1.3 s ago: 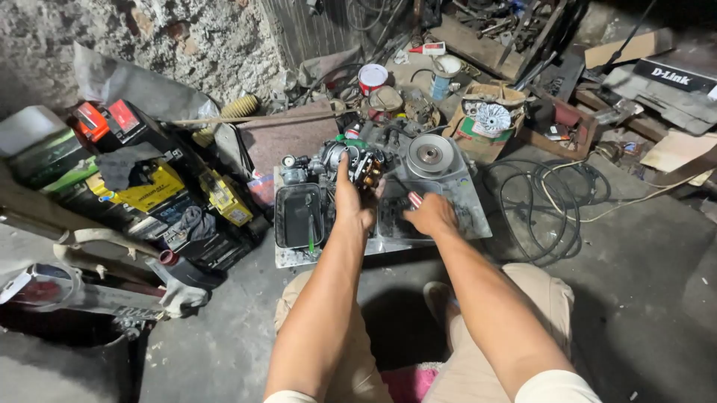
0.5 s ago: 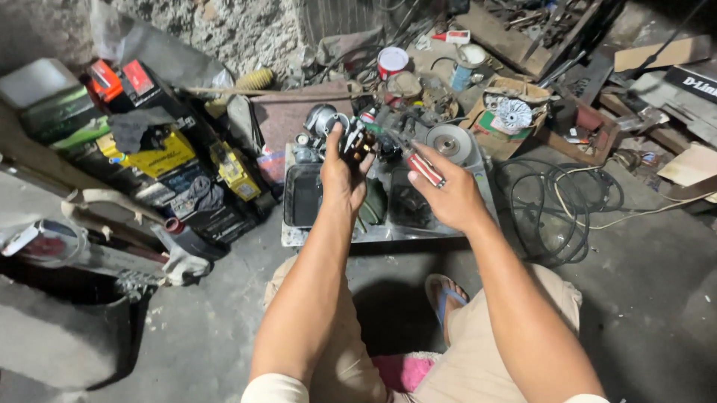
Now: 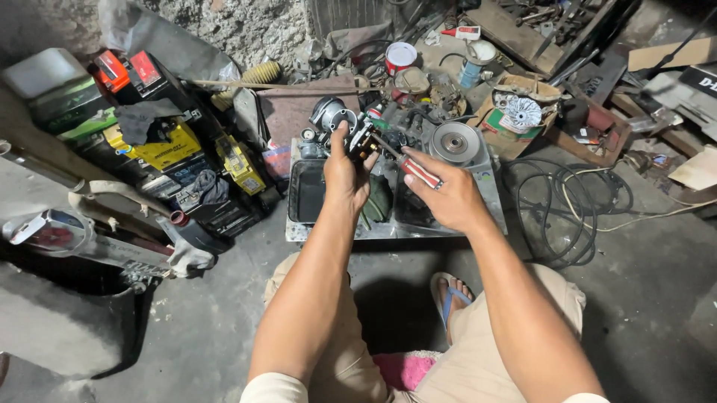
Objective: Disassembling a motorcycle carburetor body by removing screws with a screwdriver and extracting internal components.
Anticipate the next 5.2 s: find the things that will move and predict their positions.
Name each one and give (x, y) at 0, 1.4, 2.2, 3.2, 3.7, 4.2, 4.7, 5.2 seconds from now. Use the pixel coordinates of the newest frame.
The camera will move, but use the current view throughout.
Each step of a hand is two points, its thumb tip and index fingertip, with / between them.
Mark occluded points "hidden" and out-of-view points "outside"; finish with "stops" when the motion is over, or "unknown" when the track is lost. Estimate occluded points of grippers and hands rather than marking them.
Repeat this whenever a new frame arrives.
motorcycle carburetor body: (343, 127) (361, 128) (349, 124) (346, 119) (341, 125) (337, 134) (333, 135) (333, 139)
left hand: (345, 121)/(355, 132) (359, 122)/(369, 137) (349, 122)/(356, 131) (357, 120)/(356, 126) (346, 122)/(350, 132) (340, 127)/(349, 141) (334, 124)/(340, 145) (336, 129)/(342, 149)
right hand: (406, 179)/(404, 152) (409, 176)/(399, 160) (417, 169)/(407, 160) (412, 173)/(400, 159) (419, 175)/(405, 157) (432, 153)/(426, 157) (425, 152)/(437, 146) (431, 148)/(439, 149)

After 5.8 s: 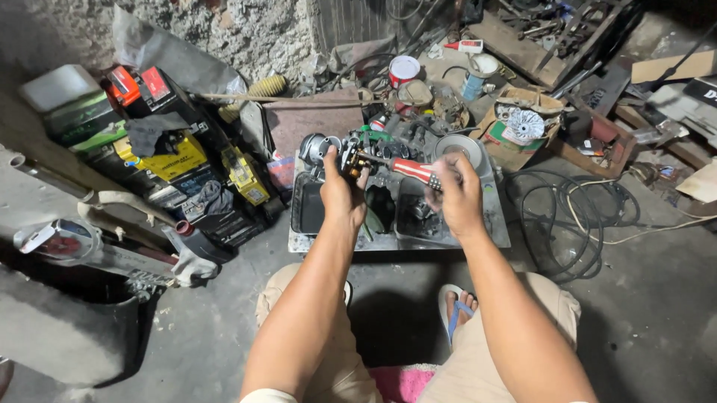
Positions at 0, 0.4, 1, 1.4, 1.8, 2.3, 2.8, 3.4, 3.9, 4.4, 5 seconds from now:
right hand: (437, 161)/(435, 166) (438, 162)/(438, 159) (421, 179)/(431, 159) (435, 163)/(433, 162) (450, 159)/(434, 163) (427, 167)/(440, 154) (440, 162)/(441, 158) (430, 172)/(447, 152) (436, 162)/(442, 151) (443, 161)/(442, 155) (442, 163)/(437, 164)

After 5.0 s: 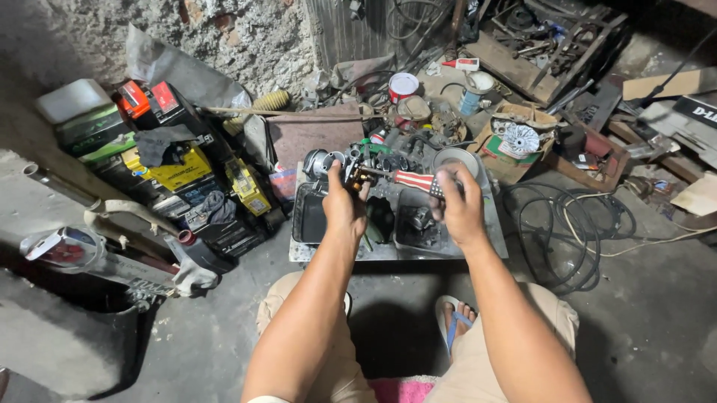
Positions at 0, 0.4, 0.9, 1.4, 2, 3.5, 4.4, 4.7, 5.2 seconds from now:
motorcycle carburetor body: (337, 169) (340, 169) (341, 169) (356, 170) (373, 174) (375, 181) (358, 175) stops
screwdriver with red and white flag handle: (409, 179) (414, 177) (425, 172) (419, 184) (426, 179) (413, 195) (427, 199) (422, 214) (422, 217)
left hand: (337, 158)/(348, 172) (340, 158)/(350, 173) (336, 158)/(349, 173) (358, 163)/(369, 180) (377, 166)/(386, 184) (370, 167)/(387, 185) (343, 168)/(369, 180) stops
right hand: (440, 174)/(435, 175) (435, 175)/(444, 167) (451, 168)/(453, 165) (398, 184)/(403, 180) (405, 180)/(407, 179) (387, 202)/(401, 178) (407, 213)/(426, 209) (410, 228)/(428, 225) (417, 224)/(430, 223)

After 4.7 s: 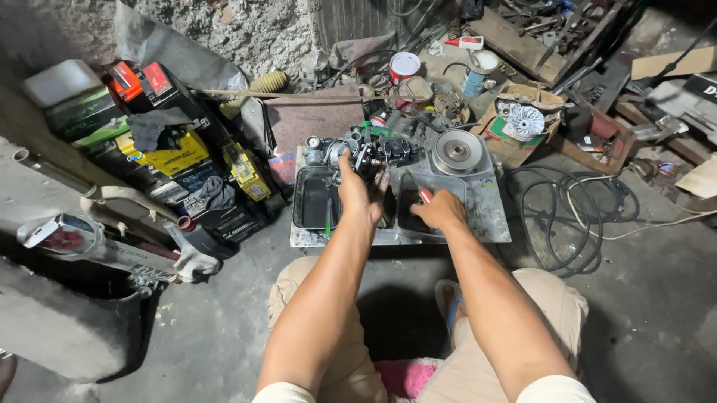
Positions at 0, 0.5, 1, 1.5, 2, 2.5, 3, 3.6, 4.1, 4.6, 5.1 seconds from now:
motorcycle carburetor body: (358, 160) (359, 156) (360, 156) (359, 152) (365, 146) (365, 143) (363, 142) (370, 145) stops
screwdriver with red and white flag handle: (425, 195) (425, 198) (429, 198) (433, 201) (434, 222) stops
left hand: (344, 145)/(372, 158) (346, 145)/(374, 159) (351, 146)/(375, 161) (349, 144)/(374, 160) (362, 140)/(377, 158) (363, 153)/(362, 168) (363, 139)/(365, 158) (369, 143)/(363, 170) (364, 144)/(362, 167) stops
right hand: (413, 210)/(431, 207) (420, 206)/(432, 204) (424, 210)/(437, 205) (427, 210)/(440, 207) (396, 147)/(391, 168) (397, 150)/(394, 165) (397, 157)/(397, 160) (400, 161)/(403, 164) (398, 166)/(398, 169) stops

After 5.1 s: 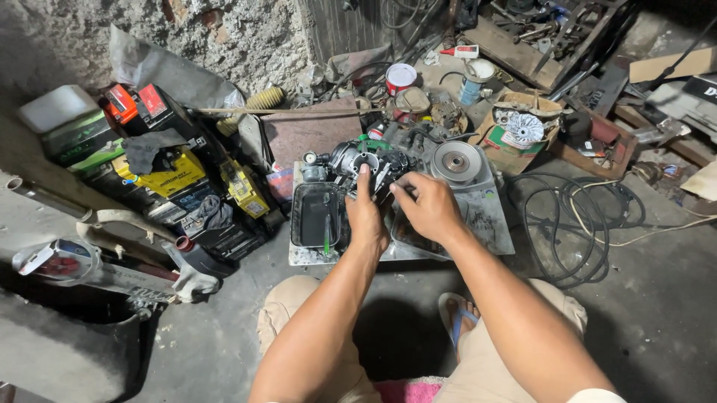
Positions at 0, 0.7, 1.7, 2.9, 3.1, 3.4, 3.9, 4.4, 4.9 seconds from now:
left hand: (364, 163)/(362, 183) (364, 161)/(365, 177) (364, 170)/(364, 186) (370, 159)/(357, 167) (373, 160)/(358, 167) (372, 155)/(357, 164) (370, 158)/(354, 167) (368, 156)/(354, 165) (353, 155)/(348, 166)
right hand: (396, 188)/(398, 187) (394, 191)/(401, 186) (393, 189)/(399, 187) (404, 187)/(404, 175) (399, 190)/(409, 175) (404, 181)/(400, 190) (405, 180)/(402, 188) (404, 176)/(404, 182) (406, 184)/(409, 180)

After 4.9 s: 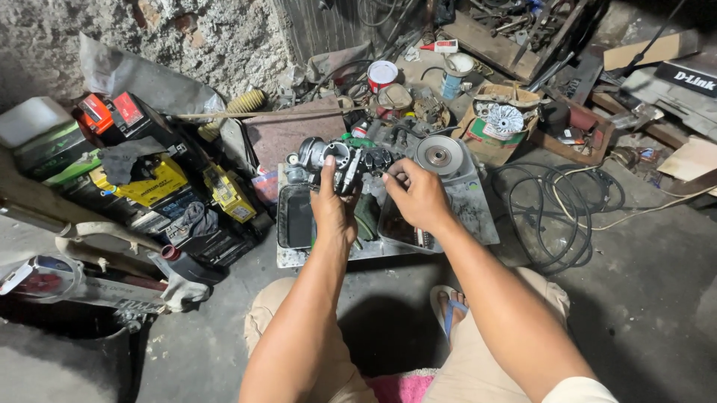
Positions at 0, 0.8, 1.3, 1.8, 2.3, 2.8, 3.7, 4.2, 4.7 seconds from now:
motorcycle carburetor body: (333, 163) (334, 167) (331, 158) (339, 156) (378, 173) (382, 158) (376, 156) (360, 171) (330, 162)
screwdriver with red and white flag handle: (420, 234) (420, 234) (416, 208) (415, 155) (413, 167) (425, 165) (424, 163) (390, 183) (387, 187)
left hand: (331, 153)/(328, 165) (302, 159)/(350, 165) (323, 155)/(331, 154) (357, 179)/(310, 157) (386, 203)/(359, 150) (380, 200)/(331, 135) (360, 179)/(355, 163) (334, 144)/(358, 147) (297, 136)/(324, 141)
right hand: (387, 179)/(390, 176) (411, 219)/(418, 212) (417, 225)/(428, 213) (420, 159)/(420, 160) (380, 189)/(401, 162) (386, 185)/(411, 152) (377, 181)/(410, 147) (356, 198)/(378, 164) (394, 197)/(391, 170)

